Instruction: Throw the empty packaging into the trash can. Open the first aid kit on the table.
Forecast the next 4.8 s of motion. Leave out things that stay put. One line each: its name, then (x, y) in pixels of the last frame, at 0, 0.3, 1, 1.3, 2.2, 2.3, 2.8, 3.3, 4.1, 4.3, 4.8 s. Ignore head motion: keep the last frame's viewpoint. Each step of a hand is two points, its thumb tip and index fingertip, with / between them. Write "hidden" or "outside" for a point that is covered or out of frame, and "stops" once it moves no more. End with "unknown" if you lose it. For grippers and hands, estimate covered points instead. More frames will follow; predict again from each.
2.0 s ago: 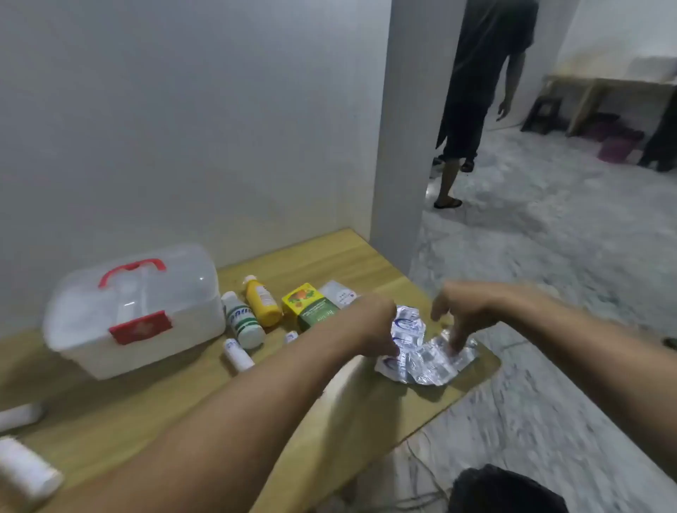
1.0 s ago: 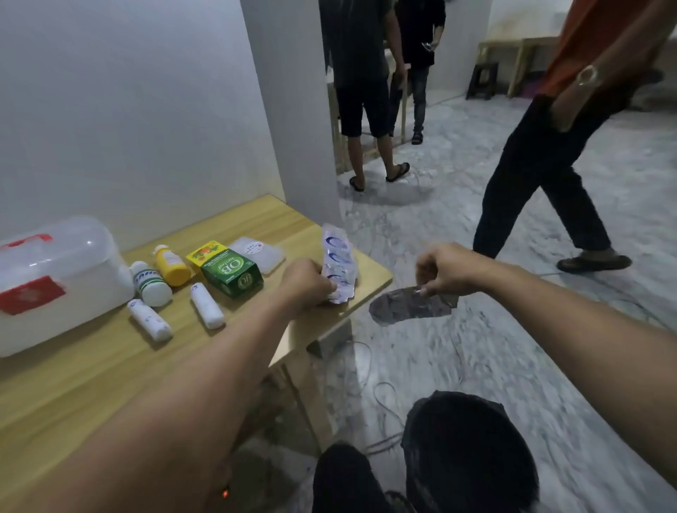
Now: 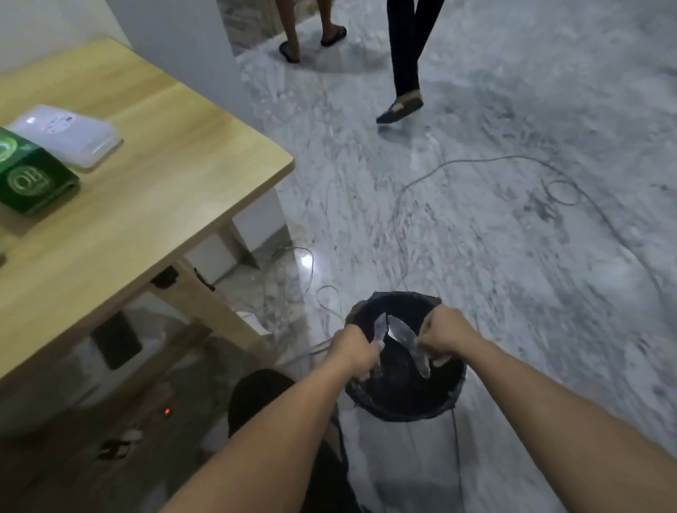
silver foil blister pack: (408, 344) (398, 367) hidden hidden hidden hidden hidden hidden hidden hidden hidden
left hand: (380, 343)/(370, 363) (383, 329)/(364, 329) (99, 158)/(80, 166) outside outside outside outside outside unknown
right hand: (422, 343)/(425, 348) (407, 312)/(413, 316) (139, 128)/(159, 119) outside outside outside outside outside outside outside unknown

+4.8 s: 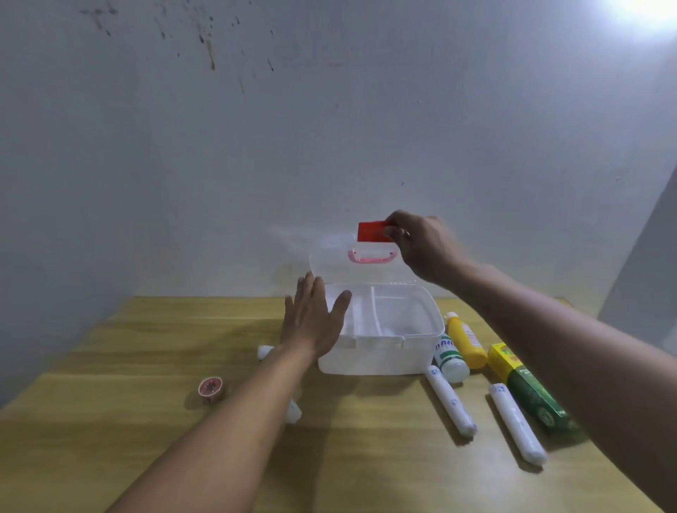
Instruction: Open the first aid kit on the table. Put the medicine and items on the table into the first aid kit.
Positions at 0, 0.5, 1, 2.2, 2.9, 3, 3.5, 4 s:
green and yellow medicine box: (527, 385) (527, 385) (527, 385) (422, 277) (395, 314) (393, 317) (392, 324) (392, 324)
left hand: (347, 289)/(320, 274) (354, 301)/(324, 282) (354, 299)/(325, 280) (360, 315)/(353, 286) stops
right hand: (386, 223)/(383, 225) (388, 215)/(379, 203) (434, 252)/(421, 246) (412, 255)/(427, 228) (401, 326)/(400, 297) (398, 326)/(401, 302) (478, 301)/(475, 289) (539, 382)/(552, 358)

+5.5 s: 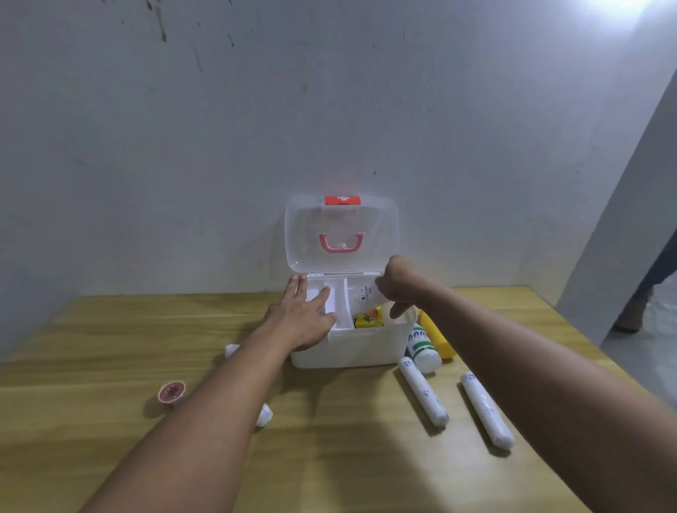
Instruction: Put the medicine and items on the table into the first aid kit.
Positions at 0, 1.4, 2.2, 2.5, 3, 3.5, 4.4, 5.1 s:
yellow bottle with white cap: (438, 337) (438, 337) (438, 337) (439, 329) (444, 320) (374, 293) (363, 313) (363, 313)
white bottle with green label: (422, 349) (422, 349) (422, 349) (422, 349) (422, 349) (422, 349) (419, 340) (402, 272)
pair of long white gauze rolls: (455, 401) (455, 401) (439, 399) stops
right hand: (377, 288)/(383, 285) (440, 288)/(435, 286) (443, 375)/(446, 369) (443, 338)/(442, 340) (427, 321)/(441, 319) (369, 294)/(378, 267) (414, 329)/(416, 328) (396, 275)/(406, 248)

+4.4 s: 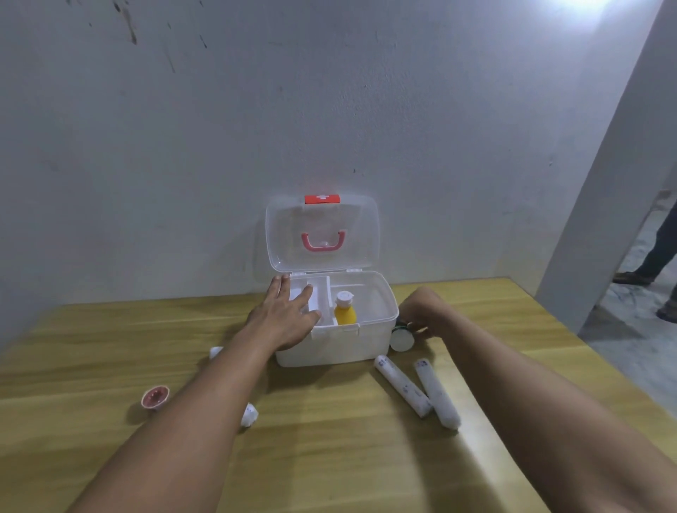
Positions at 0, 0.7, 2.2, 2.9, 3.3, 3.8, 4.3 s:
white bottle with green label: (402, 334) (381, 267) (371, 296) (371, 296) (371, 296) hidden hidden
pair of long white gauze rolls: (421, 390) (421, 390) (427, 397) (378, 285) (368, 309) (368, 309) hidden
left hand: (316, 308)/(308, 278) (316, 306)/(310, 280) (321, 297)/(307, 272) (322, 297)/(307, 273) (322, 297)/(307, 273) (316, 286)/(303, 262) (228, 313)/(231, 312)
right hand: (398, 324)/(400, 322) (377, 270)/(386, 244) (397, 382)/(411, 361) (367, 274)/(380, 259) (372, 292)/(379, 294) (370, 271)/(375, 267) (369, 277)/(367, 290)

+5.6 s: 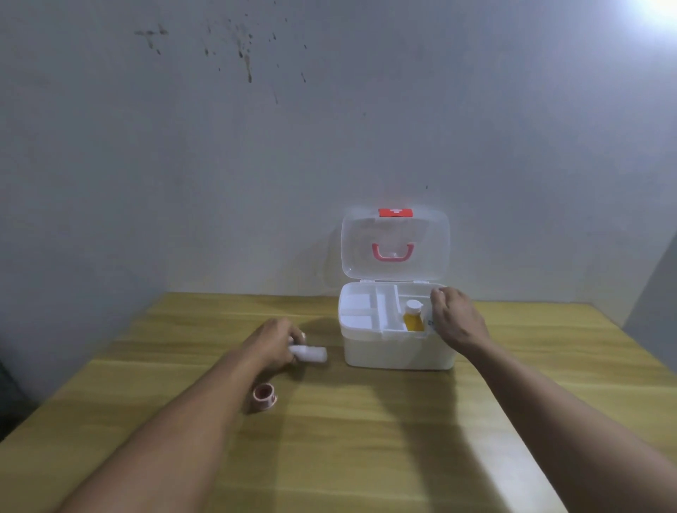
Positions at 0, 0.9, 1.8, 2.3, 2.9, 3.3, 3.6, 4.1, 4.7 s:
pair of short white bandage rolls: (305, 352) (381, 307) (378, 302) stops
pair of red and white tape rolls: (263, 397) (263, 397) (263, 397) (275, 395) (337, 349) (376, 321) stops
left hand: (295, 360)/(304, 345) (362, 293)/(386, 283) (286, 361)/(256, 353) (288, 375)/(273, 372) (381, 307)/(366, 296) (356, 298)/(359, 283) (352, 304)/(355, 302) (351, 303)/(346, 307) (369, 249)/(352, 240)

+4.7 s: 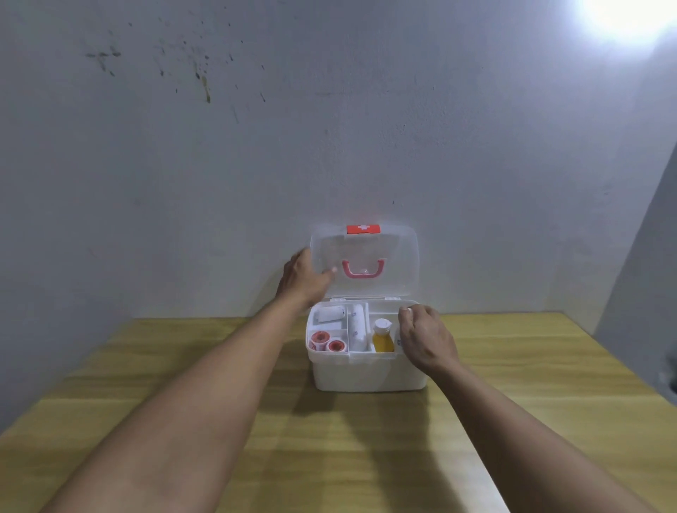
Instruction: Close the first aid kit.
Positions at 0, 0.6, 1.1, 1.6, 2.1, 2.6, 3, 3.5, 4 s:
translucent first aid kit with red latch: (366, 319) (369, 319) (370, 327) (368, 340) (369, 344) (369, 343) (369, 342) (365, 325) (364, 314)
left hand: (336, 268)/(320, 258) (316, 240)/(309, 235) (312, 274)/(308, 260) (312, 315)/(312, 289) (358, 358)/(339, 300) (366, 362)/(343, 305) (363, 357)/(343, 304) (360, 340)/(341, 291) (357, 327)/(341, 281)
right hand: (407, 306)/(405, 314) (401, 262)/(420, 236) (400, 292)/(391, 261) (406, 321)/(396, 300) (396, 357)/(401, 317) (387, 365)/(398, 319) (387, 363)/(398, 321) (383, 338)/(391, 295) (381, 326)/(390, 288)

